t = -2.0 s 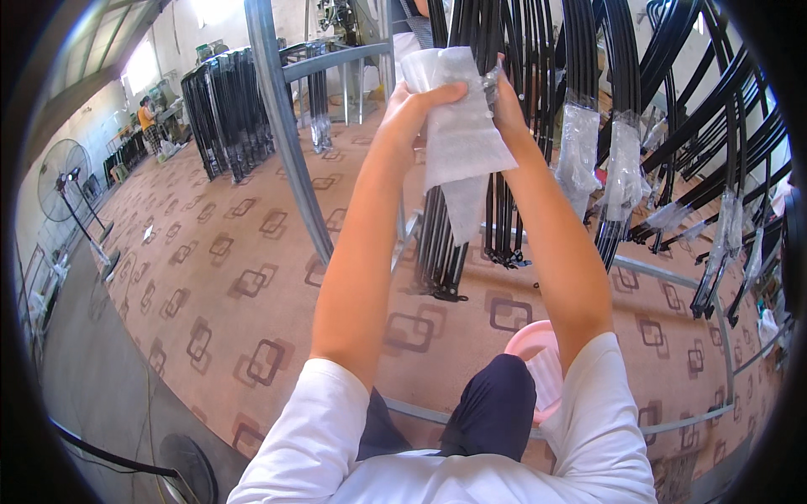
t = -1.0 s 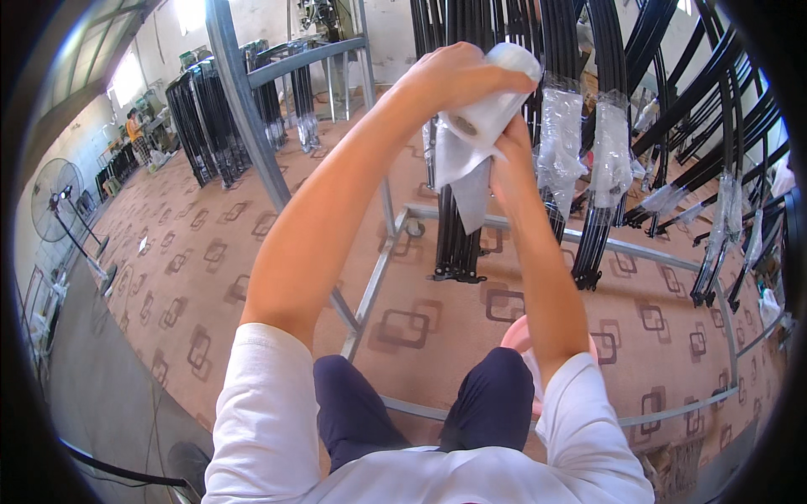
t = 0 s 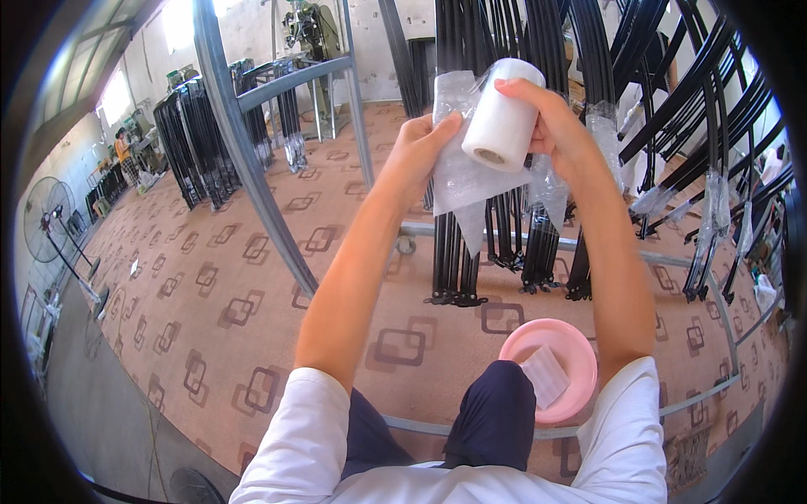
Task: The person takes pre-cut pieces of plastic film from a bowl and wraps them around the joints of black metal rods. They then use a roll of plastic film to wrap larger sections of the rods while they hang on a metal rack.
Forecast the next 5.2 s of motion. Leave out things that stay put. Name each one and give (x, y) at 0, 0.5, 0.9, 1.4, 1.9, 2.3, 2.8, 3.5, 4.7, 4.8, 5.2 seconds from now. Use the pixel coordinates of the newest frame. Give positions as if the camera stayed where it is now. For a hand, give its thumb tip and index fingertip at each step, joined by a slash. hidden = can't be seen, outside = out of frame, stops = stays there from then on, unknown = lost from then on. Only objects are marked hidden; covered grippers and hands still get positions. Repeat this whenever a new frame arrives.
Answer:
roll of clear plastic film: (503, 115) (503, 125) (523, 163) (439, 157) (360, 157) (352, 150) (342, 141) (309, 182) (401, 237) (408, 241) (405, 212)
bundle of black metal rods: (460, 164) (455, 164) (445, 165) (427, 161) (403, 162) (394, 156) (385, 155) (396, 153) (459, 164) stops
white wrapping sheet: (469, 170) (457, 168) (449, 158) (431, 158) (407, 155) (395, 150) (386, 148) (396, 147) (460, 158) (465, 154) (465, 154)
left hand: (458, 113)/(467, 124) (454, 115)/(474, 125) (438, 109)/(460, 118) (413, 87)/(422, 127) (403, 52)/(412, 72) (393, 67)/(405, 78) (347, 147)/(356, 148) (324, 161)/(319, 146) (437, 176)/(424, 151) (448, 182)/(424, 143) (444, 191)/(422, 179)
right hand: (502, 90)/(500, 97) (524, 91)/(505, 92) (515, 137)/(513, 140) (421, 152)/(416, 159) (390, 151)/(383, 156) (383, 153)/(373, 159) (369, 146)/(360, 143) (389, 159)/(412, 130) (440, 195)/(418, 189) (444, 190)/(421, 183) (485, 194)/(468, 187)

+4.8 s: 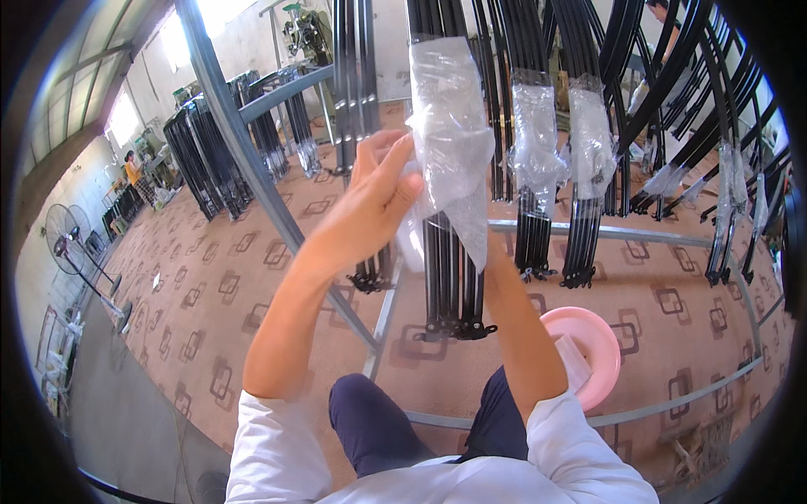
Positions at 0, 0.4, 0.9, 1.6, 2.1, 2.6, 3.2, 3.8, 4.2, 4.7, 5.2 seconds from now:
roll of clear plastic film: (411, 237) (405, 208) (542, 189) (577, 207) (575, 197) (487, 182) (456, 198) (441, 196) (413, 212) (562, 292) (444, 286)
bundle of black metal rods: (450, 149) (450, 149) (450, 149) (477, 157) (529, 70) (551, 125) (516, 131) (485, 175) (471, 174) (431, 162) (457, 137)
white wrapping sheet: (451, 145) (451, 145) (451, 145) (475, 150) (537, 68) (551, 112) (515, 124) (483, 159) (470, 161) (431, 154) (456, 136)
left hand: (439, 174)/(416, 138) (439, 184)/(420, 174) (564, 198)/(497, 174) (503, 208)/(508, 199) (601, 265)/(592, 266) (510, 203)/(478, 161) (486, 205)/(463, 170) (468, 196)/(453, 172) (423, 208)/(424, 182) (559, 350)/(554, 279) (467, 318)/(436, 245)
right hand: (443, 183)/(421, 178) (483, 184)/(468, 178) (568, 208)/(533, 185) (586, 190)/(565, 174) (600, 159)/(532, 152) (587, 146)/(555, 143) (477, 38)/(474, 47) (476, 216)/(489, 182) (455, 226)/(456, 198) (415, 214)/(409, 206) (482, 164)/(424, 150)

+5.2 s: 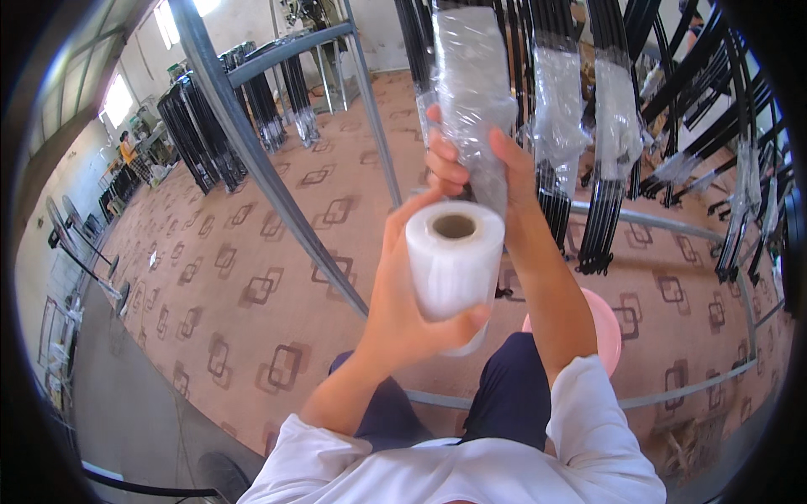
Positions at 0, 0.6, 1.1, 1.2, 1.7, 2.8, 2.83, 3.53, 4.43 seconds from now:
roll of clear plastic film: (454, 271) (408, 156) (423, 157) (431, 151) (474, 153) outside outside (401, 58) (434, 56)
bundle of black metal rods: (473, 101) (523, 110) stops
bundle of black metal rods: (449, 75) (449, 75) (449, 75) (449, 75) (449, 75) (433, 97) (421, 94) (374, 111) (374, 111)
white wrapping sheet: (473, 98) (521, 109) stops
left hand: (481, 309)/(444, 223) (414, 178)/(409, 138) (395, 159)/(409, 126) (421, 147)/(422, 134) (435, 125)/(435, 129) (403, 72)/(420, 62) (386, 66)/(400, 57) (386, 46)/(394, 51) (339, 52)/(353, 58)
right hand: (500, 132)/(432, 115) (429, 217)/(462, 143) (465, 145)/(456, 112) (469, 146)/(465, 109) (509, 136)/(492, 110) (431, 33)/outside (424, 37)/outside (456, 17)/(438, 16) (432, 44)/(457, 34)

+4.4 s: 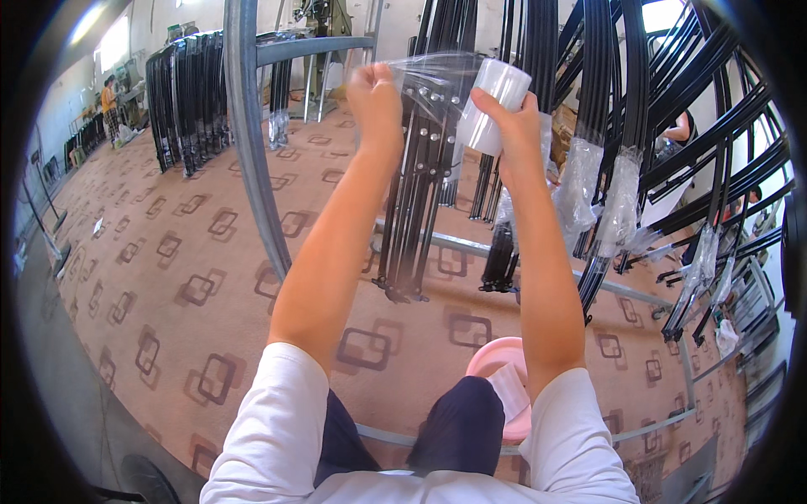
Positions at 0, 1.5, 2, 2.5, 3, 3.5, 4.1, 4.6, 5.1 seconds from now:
roll of clear plastic film: (493, 107) (421, 392) (420, 403) stops
bundle of black metal rods: (426, 139) (426, 139) (426, 139) (426, 139) (426, 139) (426, 139) (426, 139) (426, 139) (410, 125)
white wrapping sheet: (508, 392) (504, 387) (541, 373) (467, 362) (482, 282) (479, 253) (459, 262) (459, 232) (435, 192)
left hand: (382, 63)/(392, 74) (427, 391)/(416, 386) (431, 384)/(426, 366) (422, 358)/(416, 351) (462, 197)/(464, 186) (436, 173)/(430, 172) (420, 168)/(418, 162) (399, 155)/(400, 138) (379, 99)/(379, 99)
right hand: (480, 90)/(498, 86) (481, 381)/(479, 370) (516, 370)/(512, 363) (506, 325)/(518, 296) (479, 212)/(491, 212) (476, 195)/(477, 193) (445, 182)/(439, 165) (455, 166)/(446, 157) (452, 134)/(464, 129)

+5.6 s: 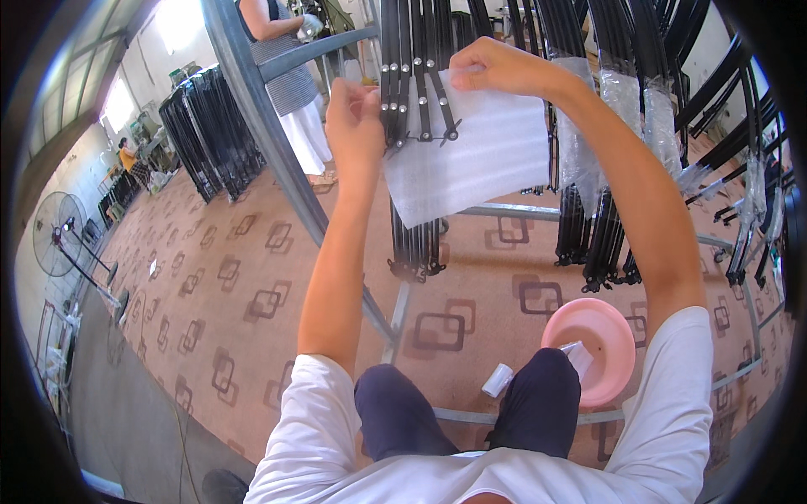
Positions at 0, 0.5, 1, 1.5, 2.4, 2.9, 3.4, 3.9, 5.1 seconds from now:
bundle of black metal rods: (414, 103) (410, 107) (421, 105) (421, 107) (441, 112) (444, 112) (443, 125) (455, 134) (464, 232)
white wrapping sheet: (469, 151) (457, 156) (454, 157) (468, 146) (437, 162) (428, 162) (429, 171) (433, 150) (443, 187)
left hand: (373, 96)/(367, 101) (373, 90)/(377, 97) (372, 85)/(383, 96) (383, 100)/(395, 104) (396, 82)/(381, 79) (407, 93)/(391, 91) (407, 84)/(393, 73) (430, 104)/(436, 95) (465, 128)/(443, 100)
right hand: (454, 84)/(473, 85) (441, 83)/(446, 89) (455, 93)/(464, 96) (459, 66)/(457, 66) (433, 89)/(430, 81) (477, 88)/(446, 91) (423, 107)/(417, 96) (434, 107)/(426, 96) (459, 139)/(452, 121)

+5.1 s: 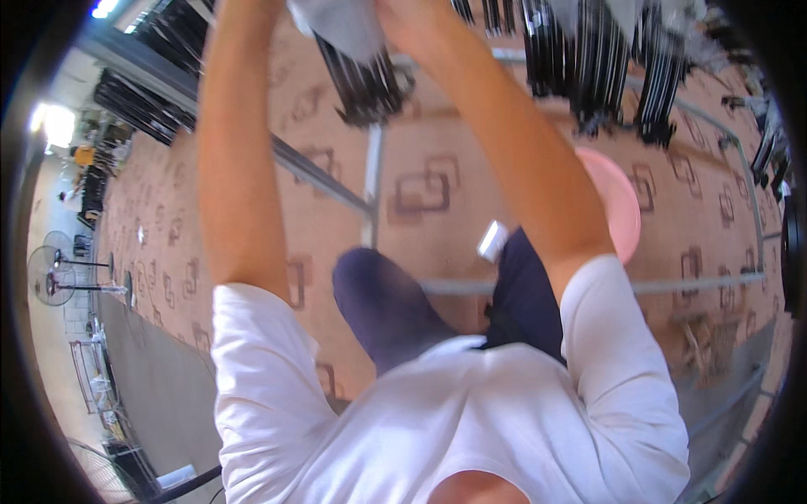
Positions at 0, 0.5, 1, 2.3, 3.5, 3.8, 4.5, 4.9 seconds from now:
roll of clear plastic film: (493, 241) (493, 241) (434, 183) hidden hidden outside hidden hidden
bundle of black metal rods: (357, 63) (341, 70) (324, 79) outside outside outside outside outside
white wrapping sheet: (340, 23) (332, 31) (322, 41) outside outside outside outside outside
right hand: outside (488, 232)/(476, 225) (444, 207)/(445, 161) unknown

